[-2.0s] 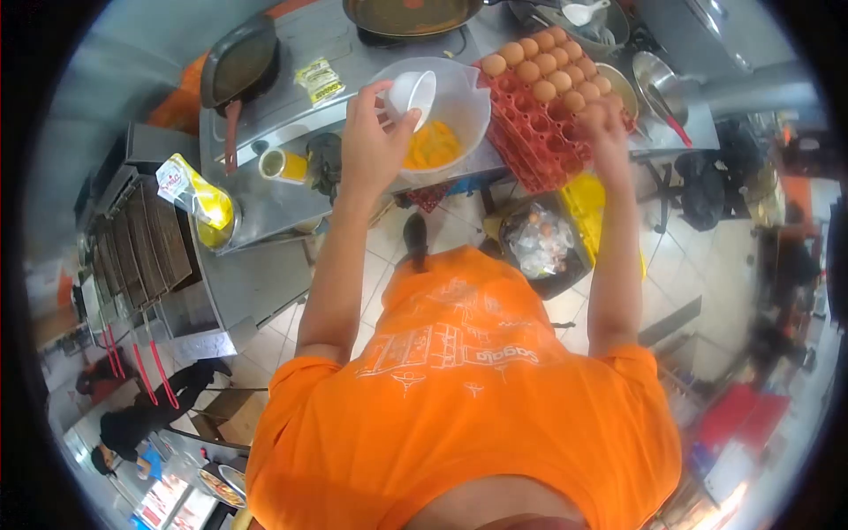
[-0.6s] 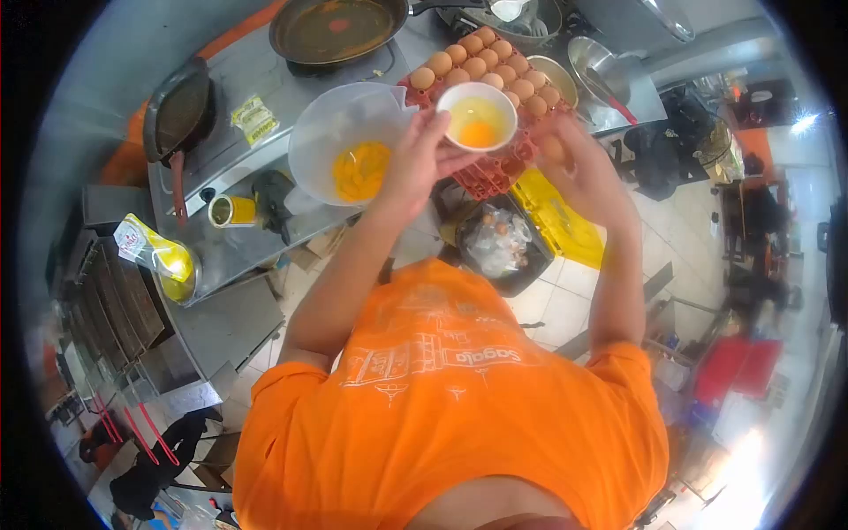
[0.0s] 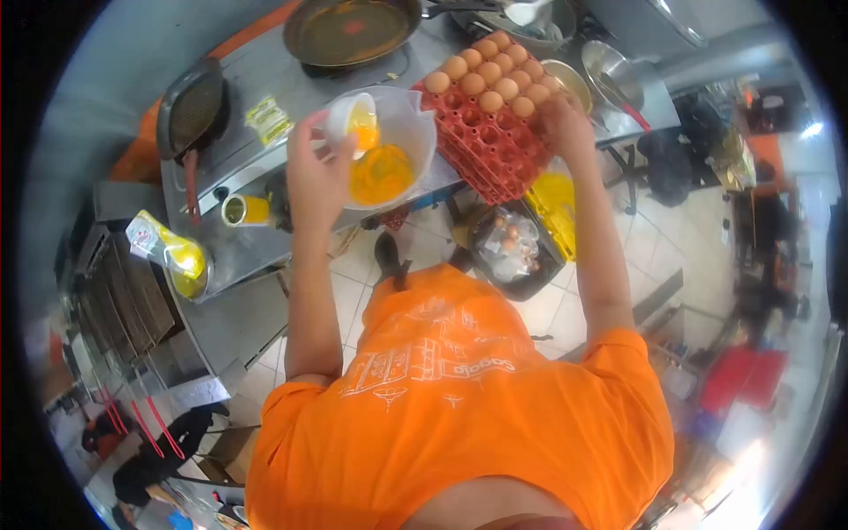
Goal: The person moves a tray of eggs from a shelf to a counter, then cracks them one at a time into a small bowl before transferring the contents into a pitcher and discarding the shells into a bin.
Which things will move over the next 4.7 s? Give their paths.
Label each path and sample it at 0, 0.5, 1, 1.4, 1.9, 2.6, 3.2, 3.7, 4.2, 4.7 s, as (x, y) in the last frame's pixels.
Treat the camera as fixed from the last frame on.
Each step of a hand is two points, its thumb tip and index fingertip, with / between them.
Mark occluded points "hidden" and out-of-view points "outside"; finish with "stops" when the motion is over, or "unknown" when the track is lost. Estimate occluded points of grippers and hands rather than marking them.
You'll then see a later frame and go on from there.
small white bowl: (352, 125) (341, 134) (353, 127) (449, 132) (480, 134) (334, 137) (336, 139) (464, 142) (505, 153) (540, 169)
brown egg: (549, 110) (459, 154) (432, 156) (458, 96) (526, 122) hidden hidden hidden hidden hidden
brown egg: (522, 106) (522, 106) (522, 106) hidden hidden (524, 104) (419, 176) (472, 121) (512, 114) (553, 122)
left hand: (350, 132)/(325, 113) (339, 142)/(315, 125) (334, 130)/(322, 123) (419, 125)/(421, 116) (450, 125)/(456, 120) (339, 149)/(312, 126) (330, 147)/(306, 132) (434, 136)/(433, 125) (480, 142)/(481, 137) (518, 157)/(515, 154)
right hand: (546, 116)/(551, 94) (438, 162)/(440, 134) (414, 172)/(407, 150) (435, 115)/(438, 81) (518, 140)/(512, 111) (519, 109)/(525, 88) (410, 183)/(406, 161) (456, 134)/(466, 103) (496, 131)/(516, 115) (540, 129)/(560, 118)

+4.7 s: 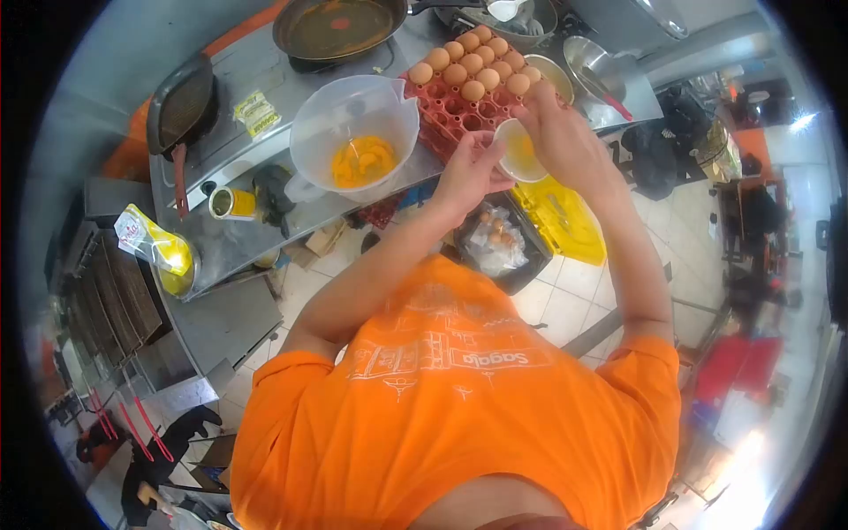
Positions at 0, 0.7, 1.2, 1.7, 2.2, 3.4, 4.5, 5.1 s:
small white bowl: (522, 150) (459, 105) (324, 123) (320, 121) (418, 118) (340, 111) (366, 114) (450, 118)
brown egg: (543, 90) (543, 90) (544, 91) (406, 149) (416, 87) hidden hidden hidden
brown egg: (518, 83) (518, 83) (518, 83) (518, 83) (518, 83) (518, 83) (423, 124) (447, 85)
left hand: (500, 138)/(498, 136) (428, 100)/(430, 96) (320, 135)/(295, 116) (318, 131)/(291, 118) (391, 115)/(392, 110) (314, 119)/(310, 111) (340, 118)/(328, 110) (421, 116)/(421, 109)
right hand: (520, 107)/(539, 97) (533, 213)/(543, 202) (540, 94)/(547, 77) (402, 156)/(396, 127) (411, 97)/(409, 72) (534, 144)/(542, 135) (412, 137)/(410, 107) (437, 95)/(444, 67)

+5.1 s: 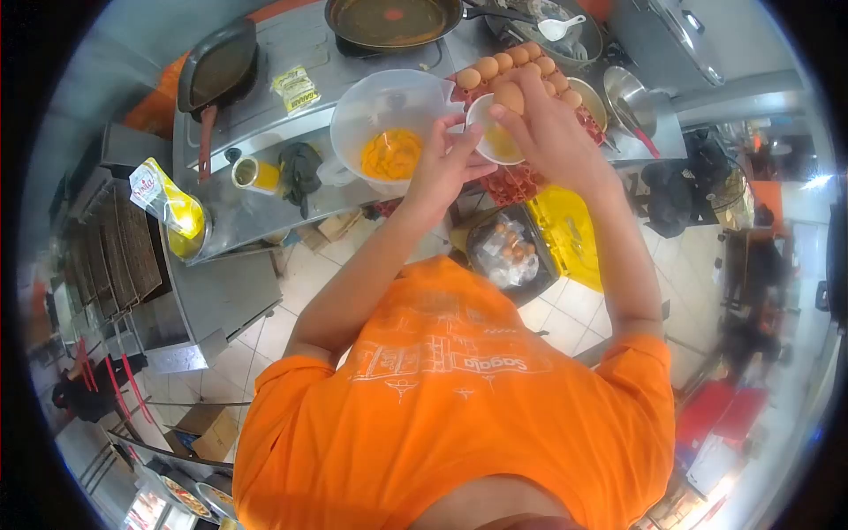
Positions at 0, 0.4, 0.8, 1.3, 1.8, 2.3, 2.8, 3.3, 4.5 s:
small white bowl: (498, 130) (517, 134) (423, 97) (365, 108) (393, 108) (506, 136) (533, 145) (388, 94) (459, 123)
brown egg: (509, 99) (569, 135) hidden hidden hidden hidden hidden hidden hidden
brown egg: (517, 105) (517, 105) (517, 105) (526, 99) (460, 150) (514, 99) (582, 160) hidden hidden
brown egg: (571, 98) (571, 98) (571, 98) (571, 98) (571, 98) (571, 98) (571, 98) (571, 98) (479, 102)
left hand: (472, 123)/(470, 115) (492, 125)/(495, 124) (397, 100)/(387, 90) (377, 127)/(348, 98) (387, 116)/(365, 101) (480, 128)/(478, 120) (511, 135)/(511, 134) (363, 102)/(360, 93) (433, 116)/(430, 111)
right hand: (498, 107)/(506, 80) (556, 144)/(559, 113) (556, 207)/(568, 193) (520, 98)/(531, 85) (446, 152)/(446, 124) (505, 113)/(513, 87) (573, 165)/(574, 139) (587, 119)/(597, 112) (469, 111)/(464, 81)

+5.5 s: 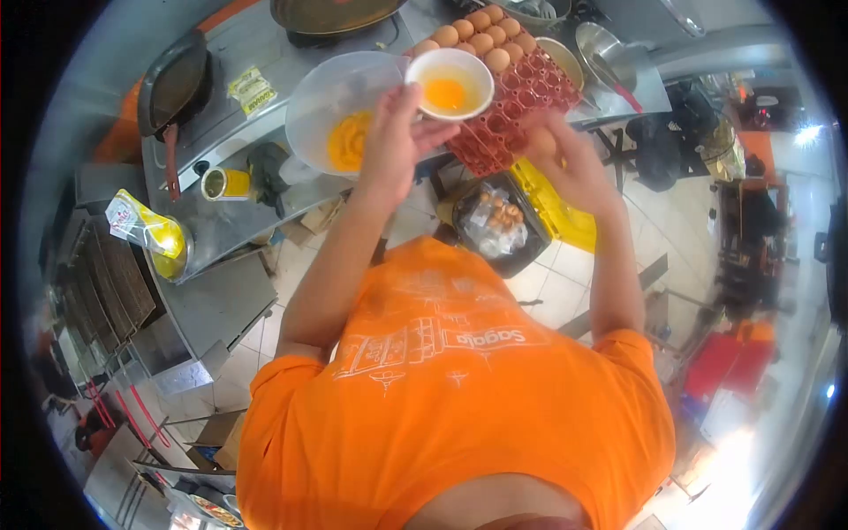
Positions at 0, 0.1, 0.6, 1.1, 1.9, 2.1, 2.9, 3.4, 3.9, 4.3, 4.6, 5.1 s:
small white bowl: (448, 85) (419, 76) (324, 94) (317, 99) (439, 94) (458, 100) (328, 83) (306, 102) (338, 100) (398, 91) (408, 88) (431, 90)
brown egg: (541, 140) (542, 179) hidden hidden hidden hidden hidden hidden hidden hidden hidden hidden
brown egg: (497, 60) (497, 60) (495, 57) (414, 125) (434, 61) (443, 55) hidden hidden hidden hidden hidden hidden
brown egg: (525, 42) (525, 42) (525, 42) (525, 42) (525, 42) (525, 42) (525, 42) (508, 52) (406, 127) (393, 72) (403, 63) (416, 51)
left hand: (415, 83)/(419, 85) (382, 80)/(393, 77) (330, 108)/(296, 92) (320, 108)/(290, 94) (408, 93)/(409, 86) (426, 94)/(428, 89) (303, 91)/(299, 85) (317, 113)/(281, 95) (322, 108)/(306, 100) (366, 97)/(367, 90) (377, 92)/(374, 86) (399, 92)/(399, 86)
right hand: (531, 148)/(529, 124) (534, 184)/(529, 163) (490, 65)/(504, 46) (406, 121)/(410, 97) (428, 73)/(432, 41) (443, 69)/(451, 40) (540, 48)/(554, 36) (507, 42)/(504, 35) (395, 135)/(392, 107) (389, 86)/(385, 53) (397, 75)/(402, 44) (414, 54)/(427, 31)

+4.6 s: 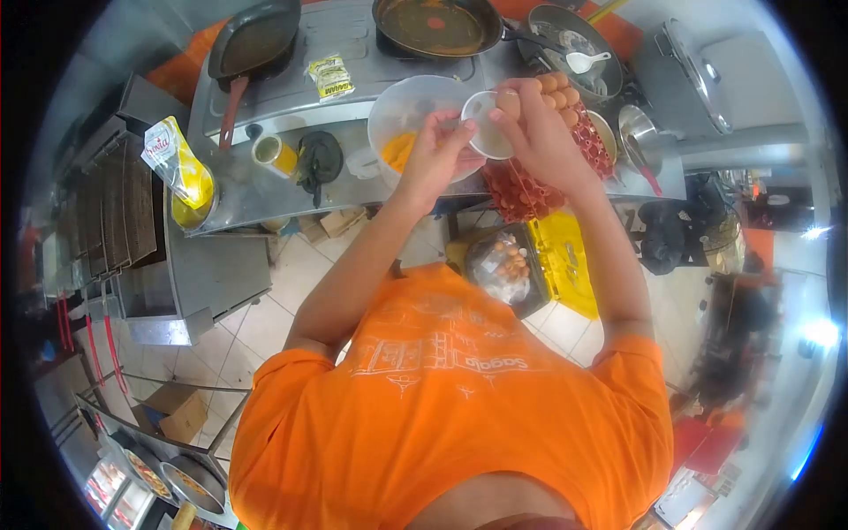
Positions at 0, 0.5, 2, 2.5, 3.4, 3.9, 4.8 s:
small white bowl: (493, 125) (510, 133) (410, 104) (450, 118) (531, 145) (469, 104) (400, 103)
brown egg: hidden hidden (553, 118) (506, 149) (550, 117) (558, 246) hidden
left hand: (470, 119)/(462, 113) (487, 125)/(482, 120) (419, 128)/(389, 93) (439, 123)/(415, 106) (510, 136)/(502, 128) (440, 101)/(449, 102) (410, 117)/(375, 92)
right hand: (496, 111)/(505, 87) (517, 99)/(529, 83) (542, 115)/(551, 100) (490, 151)/(494, 133) (539, 125)/(553, 105) (555, 251)/(561, 222) (528, 95)/(525, 80)

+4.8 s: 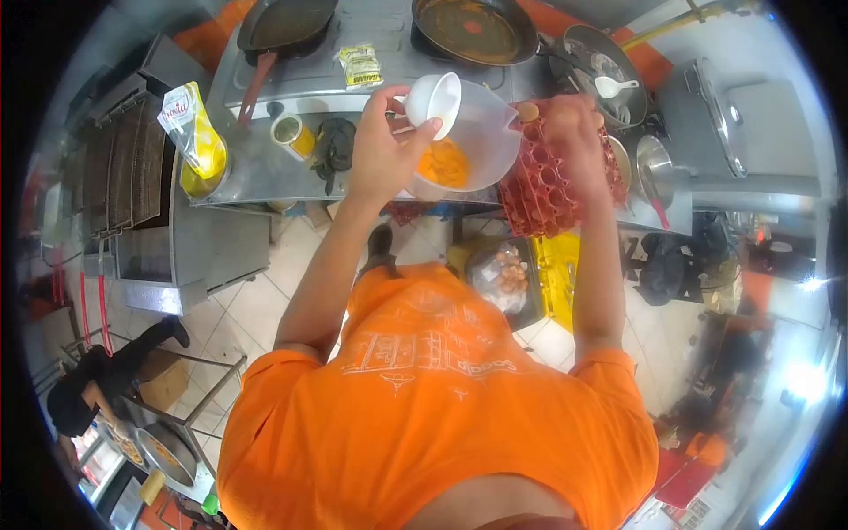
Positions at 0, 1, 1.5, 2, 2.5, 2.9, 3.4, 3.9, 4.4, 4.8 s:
small white bowl: (432, 105) (545, 156) (553, 156) (448, 97) (448, 106) (467, 111) (544, 158) (551, 157) (471, 102) (449, 101)
brown egg: (559, 119) (568, 128) (601, 190) hidden hidden hidden hidden hidden hidden hidden
brown egg: (573, 125) (573, 125) (573, 125) (573, 125) (573, 143) (510, 176) (568, 130) (606, 171) hidden hidden
left hand: (440, 121)/(409, 89) (525, 145)/(519, 136) (533, 143)/(532, 140) (432, 97)/(419, 84) (453, 129)/(431, 92) (463, 118)/(438, 93) (526, 145)/(519, 137) (533, 143)/(530, 139) (448, 95)/(441, 83) (448, 128)/(426, 86)
right hand: (558, 116)/(556, 100) (556, 131)/(570, 113) (592, 199)/(600, 165) (580, 158)/(592, 146) (573, 130)/(576, 122) (496, 180)/(503, 155) (555, 132)/(567, 116) (589, 172)/(602, 150) (590, 213)/(595, 217) (590, 137)/(600, 129)

